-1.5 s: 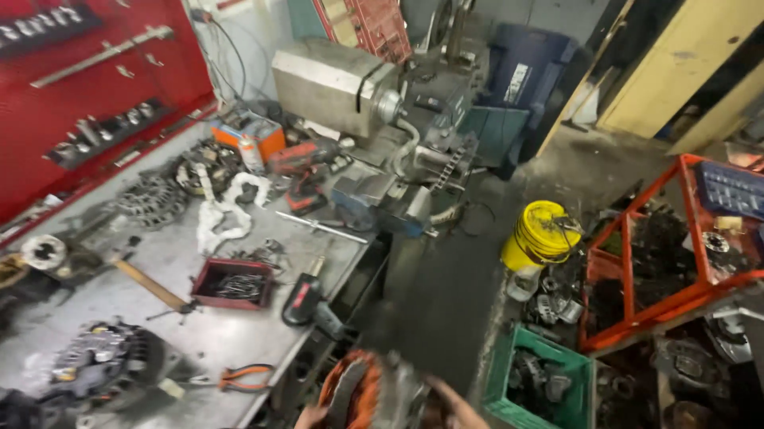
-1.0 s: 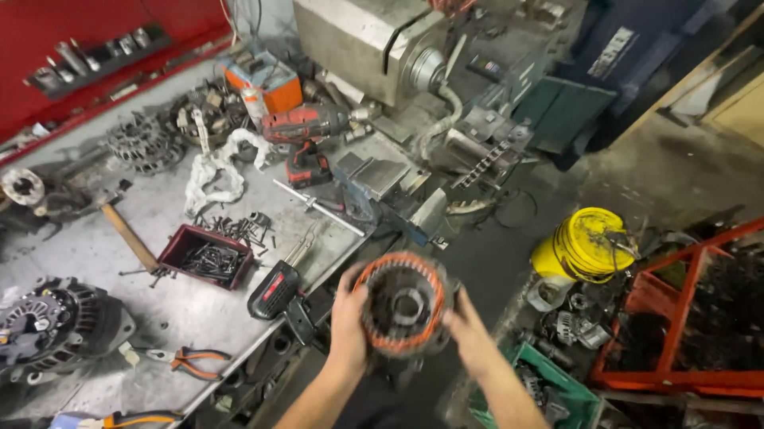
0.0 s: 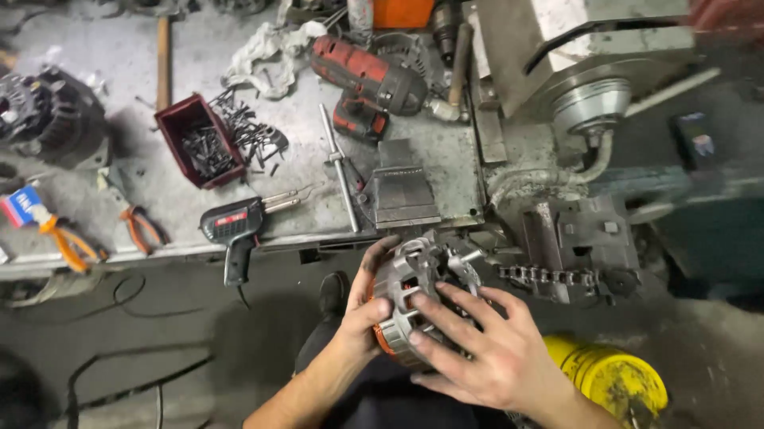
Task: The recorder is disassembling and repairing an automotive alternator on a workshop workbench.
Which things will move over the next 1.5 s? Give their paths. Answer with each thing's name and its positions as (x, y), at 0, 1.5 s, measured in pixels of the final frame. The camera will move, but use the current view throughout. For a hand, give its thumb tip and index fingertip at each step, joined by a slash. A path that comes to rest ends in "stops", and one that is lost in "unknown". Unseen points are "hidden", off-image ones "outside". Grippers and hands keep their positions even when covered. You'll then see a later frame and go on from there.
alternator housing with copper stator windings: (420, 296) (444, 239)
left hand: (385, 305)/(393, 238) (439, 307)/(392, 216)
right hand: (420, 376)/(422, 330) (516, 211)/(459, 199)

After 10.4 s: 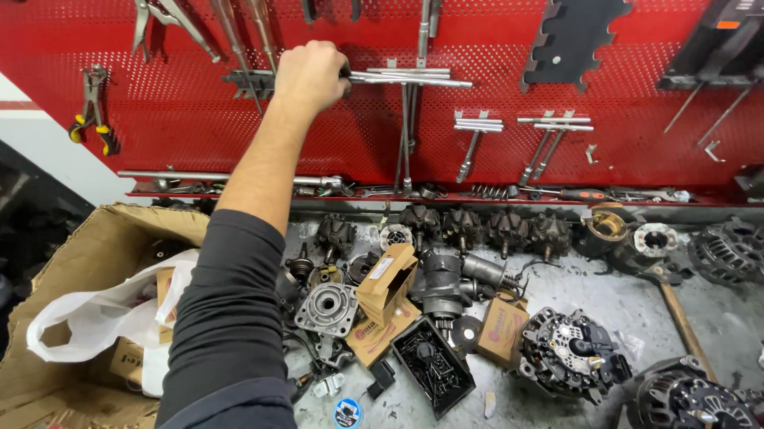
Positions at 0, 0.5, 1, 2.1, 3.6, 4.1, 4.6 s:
small cross-peen hammer with wooden handle: (683, 324) (683, 324) (683, 324) (683, 324) outside outside outside
left hand: (343, 85)/(341, 73) (403, 50)/(414, 39) outside outside unknown

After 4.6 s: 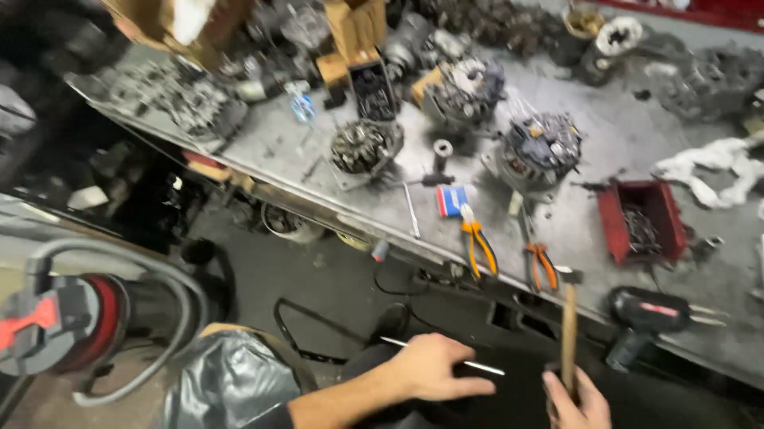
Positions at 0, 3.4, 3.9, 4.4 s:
small cross-peen hammer with wooden handle: (569, 334) outside stops
long thin steel punch rod: (444, 355) hidden outside outside
right hand: (548, 379)/(550, 370) outside outside unknown

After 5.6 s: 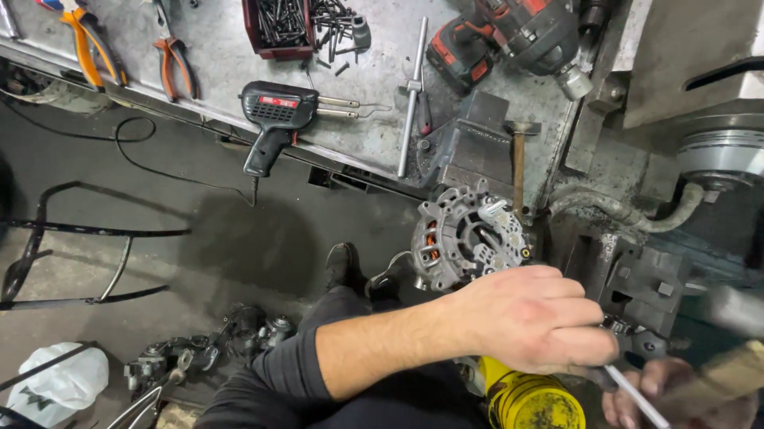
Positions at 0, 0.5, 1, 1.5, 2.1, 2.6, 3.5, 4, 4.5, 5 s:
ball-peen hammer with wooden handle: (722, 363) (696, 338) (689, 308) (685, 358) (689, 308) (730, 321) outside outside outside (608, 305)
long thin steel punch rod: (585, 346) (586, 338) (557, 316) (556, 341) (580, 319) (594, 327) (604, 347) (614, 335) (599, 298) outside
left hand: (583, 360)/(585, 349) (577, 342)/(579, 334) (538, 304)/(558, 281) (546, 312)/(557, 313) (557, 305)/(579, 299) (568, 315)/(589, 314) (568, 311)/(589, 300) (567, 307)/(592, 295) (552, 284)/(581, 273) (333, 388)/(309, 347)
right hand: (704, 396)/(665, 382) (688, 366)/(654, 328) (639, 412)/(645, 293) (673, 380)/(604, 367) (675, 420)/(653, 304) (698, 416)/(660, 364) outside outside outside (585, 335)/(575, 330)

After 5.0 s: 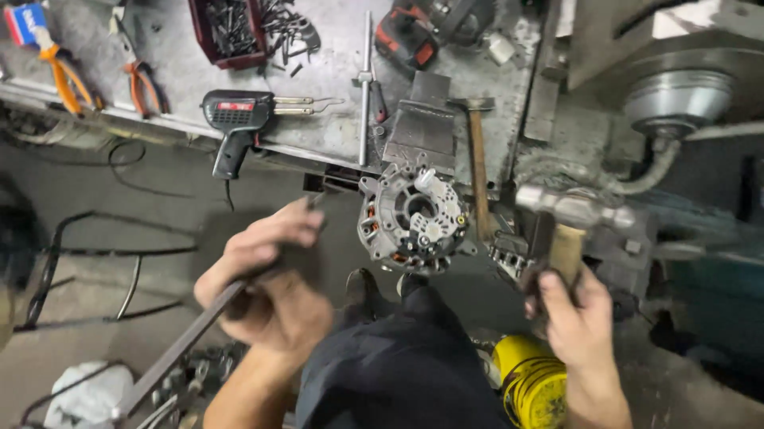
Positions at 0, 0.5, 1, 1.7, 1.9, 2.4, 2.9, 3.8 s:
ball-peen hammer with wooden handle: (567, 244) (515, 193) (591, 220) (621, 273) (630, 289) (654, 332) (627, 343) (595, 336)
long thin steel punch rod: (212, 315) (354, 343) (516, 284) (537, 264) (544, 273) (562, 300) (518, 316) (464, 269)
short dark steel chisel: (541, 244) (482, 225) (543, 246) hidden hidden hidden hidden hidden
left hand: (280, 270)/(263, 250) (379, 377)/(379, 327) (512, 285)/(514, 270) (530, 280)/(525, 254) (477, 233)/(425, 181) (515, 284)/(529, 248) (436, 272)/(460, 253) (372, 288)/(378, 272)
right hand: (550, 275)/(542, 274) (497, 222)/(483, 214) (561, 257)/(560, 246) (729, 315)/(703, 335) unknown

